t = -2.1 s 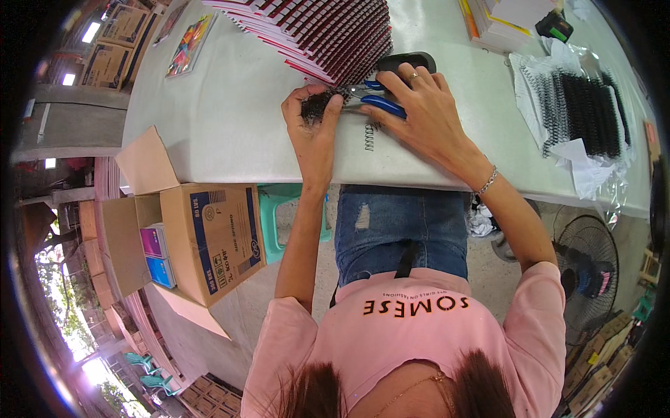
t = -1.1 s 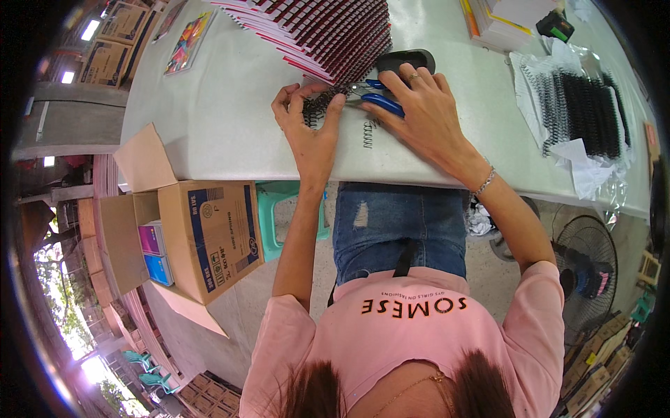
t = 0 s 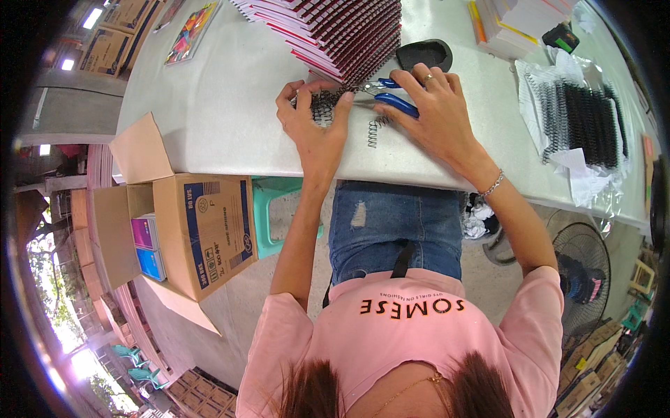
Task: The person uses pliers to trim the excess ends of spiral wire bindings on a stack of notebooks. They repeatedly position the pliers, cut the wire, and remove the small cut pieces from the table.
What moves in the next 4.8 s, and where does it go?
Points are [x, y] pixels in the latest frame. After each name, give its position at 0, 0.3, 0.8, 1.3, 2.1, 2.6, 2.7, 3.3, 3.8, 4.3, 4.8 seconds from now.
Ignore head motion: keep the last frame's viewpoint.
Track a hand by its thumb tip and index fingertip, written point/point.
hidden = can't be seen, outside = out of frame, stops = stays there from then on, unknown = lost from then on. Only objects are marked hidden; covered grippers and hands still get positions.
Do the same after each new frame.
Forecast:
blue-handled cutting pliers: [385, 94] [380, 95] [385, 96] [381, 96] [379, 97] [385, 100] [386, 98] [376, 101] [377, 99] [389, 98] [453, 102]
bunch of black spiral wire offcuts: [325, 106] [323, 105] [322, 105] [325, 102] [326, 103] [322, 101] [323, 100] [324, 102] [322, 101] [321, 101] [348, 115]
right hand: [379, 109]/[395, 77] [373, 109]/[388, 79] [375, 110]/[394, 94] [373, 112]/[390, 83] [374, 111]/[390, 86] [378, 114]/[398, 93] [378, 114]/[397, 89] [371, 112]/[389, 98] [373, 114]/[390, 87] [383, 109]/[407, 97] [389, 152]/[402, 88]

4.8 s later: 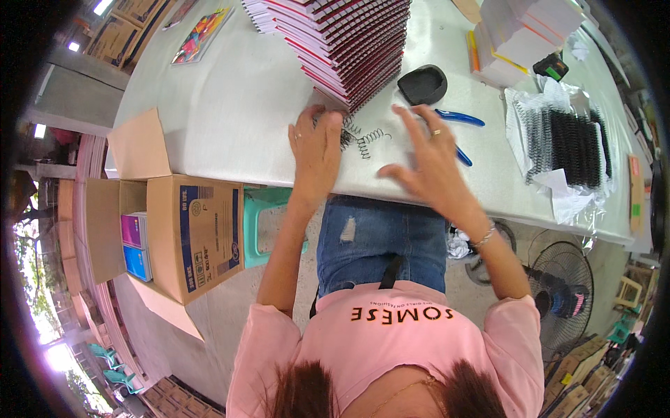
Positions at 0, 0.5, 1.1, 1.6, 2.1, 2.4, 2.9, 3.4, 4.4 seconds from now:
bunch of black spiral wire offcuts: [347, 133] [374, 145] [374, 136] [405, 111] [479, 111] [480, 131] [483, 137] [487, 144] hidden
black plastic holder: [422, 85] [422, 85] [422, 85] [422, 85] [422, 85] [422, 85] [422, 85] [422, 85] [474, 90]
left hand: [337, 119]/[334, 111] [366, 136]/[369, 121] [343, 130]/[343, 115] [348, 134]/[343, 117] [405, 134]/[405, 116] [413, 133]/[414, 126] [444, 128]/[444, 117] [447, 141]/[441, 129] [466, 101]/[477, 91]
right hand: [383, 170]/[400, 110] [359, 165]/[370, 113] [361, 152]/[365, 128] [385, 110]/[393, 97] [505, 96]/[483, 89] [508, 120]/[486, 101] [510, 128]/[493, 108] [513, 138]/[498, 118] [512, 239]/[494, 225]

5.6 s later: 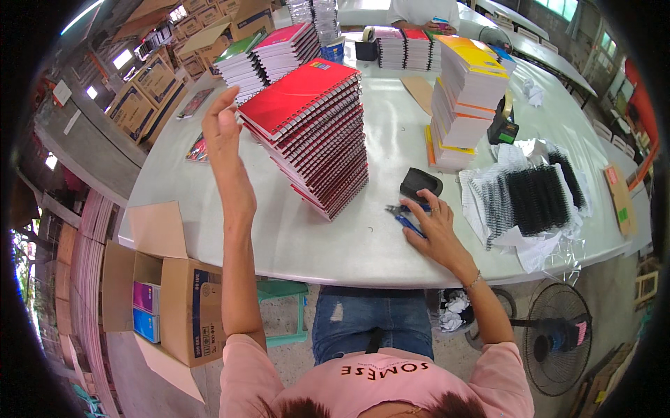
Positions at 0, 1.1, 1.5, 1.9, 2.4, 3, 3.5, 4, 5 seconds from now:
blue-handled cutting pliers: [408, 213] [339, 168] [326, 171] [326, 170] [324, 173] [328, 180] stops
left hand: [220, 109]/[233, 90] [262, 110]/[279, 101] [265, 111]/[284, 106] [265, 110]/[285, 107] [256, 95]/[282, 102] [246, 91]/[283, 100] [245, 90]/[284, 98] stops
right hand: [407, 233]/[406, 203] [326, 203]/[347, 145] [312, 201]/[331, 142] [308, 199]/[323, 152] [312, 201]/[333, 145] [309, 208]/[325, 173] [312, 203]/[324, 173] [312, 212]/[338, 160] [312, 210]/[337, 169]

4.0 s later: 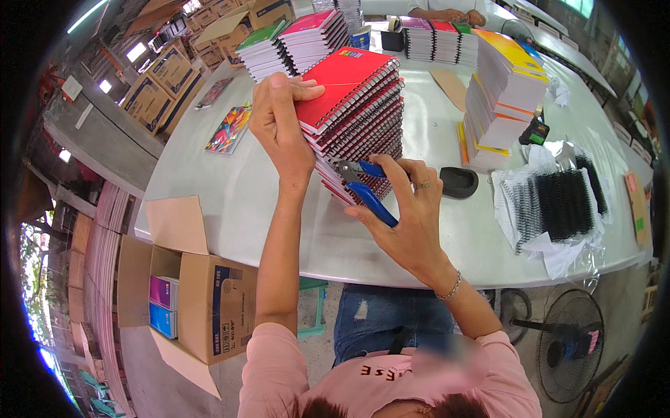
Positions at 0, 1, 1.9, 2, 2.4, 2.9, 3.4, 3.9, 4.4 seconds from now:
blue-handled cutting pliers: [362, 181] [362, 182] [363, 186] [370, 185] [367, 189] [367, 195] [369, 195] [365, 200] [370, 197]
left hand: [274, 79]/[316, 90] [271, 77]/[314, 88] [270, 78]/[313, 85] [271, 76]/[313, 83] [270, 76]/[312, 84] [268, 76]/[312, 83] [267, 74]/[310, 81] [268, 74]/[308, 79] [261, 77]/[301, 80]
right hand: [348, 213]/[378, 159] [348, 211]/[376, 167] [359, 210]/[356, 201] [357, 211]/[375, 176] [354, 214]/[382, 171] [357, 218]/[384, 175] [354, 221]/[372, 187] [358, 218]/[363, 207] [357, 221]/[385, 182]

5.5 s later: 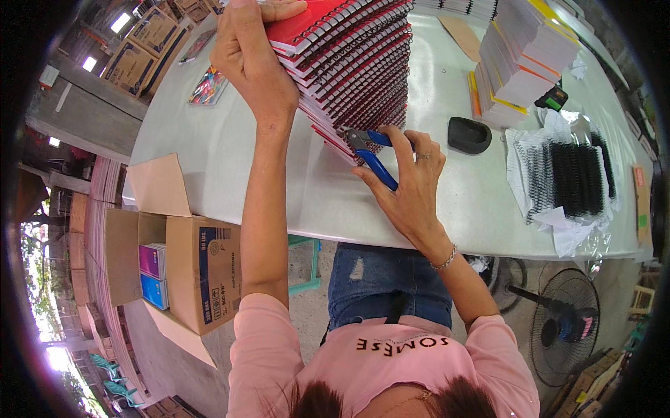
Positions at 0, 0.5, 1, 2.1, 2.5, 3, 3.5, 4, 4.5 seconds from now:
blue-handled cutting pliers: [368, 147] [368, 156] [373, 151] [379, 152] [370, 163] [376, 155] [375, 155] [369, 151] [374, 151]
left hand: [229, 4]/[282, 6] [232, 4]/[285, 5] [230, 10]/[279, 17] [229, 6]/[282, 14] [228, 6]/[280, 14] [228, 6]/[280, 12] [229, 2]/[282, 10] outside [204, 3]/outside
right hand: [353, 174]/[385, 131] [358, 171]/[359, 159] [358, 174]/[376, 141] [361, 181]/[390, 136] [366, 172]/[364, 169] [361, 184]/[387, 139] [361, 181]/[385, 138] [357, 173]/[377, 137] [358, 177]/[377, 149]

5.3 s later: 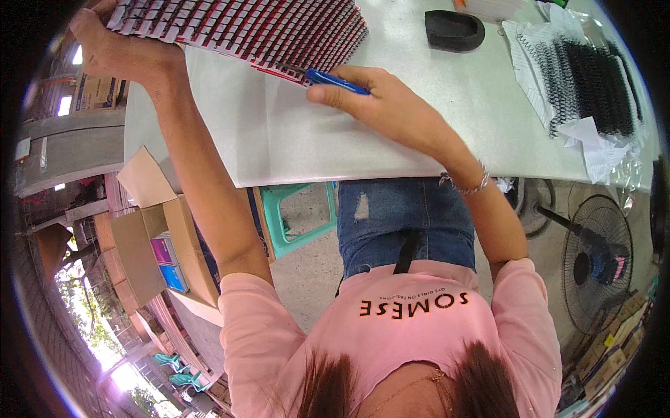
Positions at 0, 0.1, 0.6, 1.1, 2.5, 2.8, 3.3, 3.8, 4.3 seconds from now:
right hand: [308, 100]/[326, 100] [312, 107]/[333, 75] [314, 112]/[334, 67] [322, 113]/[344, 63] [320, 115]/[340, 65] [320, 114]/[340, 66] [318, 114]/[338, 66] [321, 109]/[342, 81] [315, 114]/[340, 68]

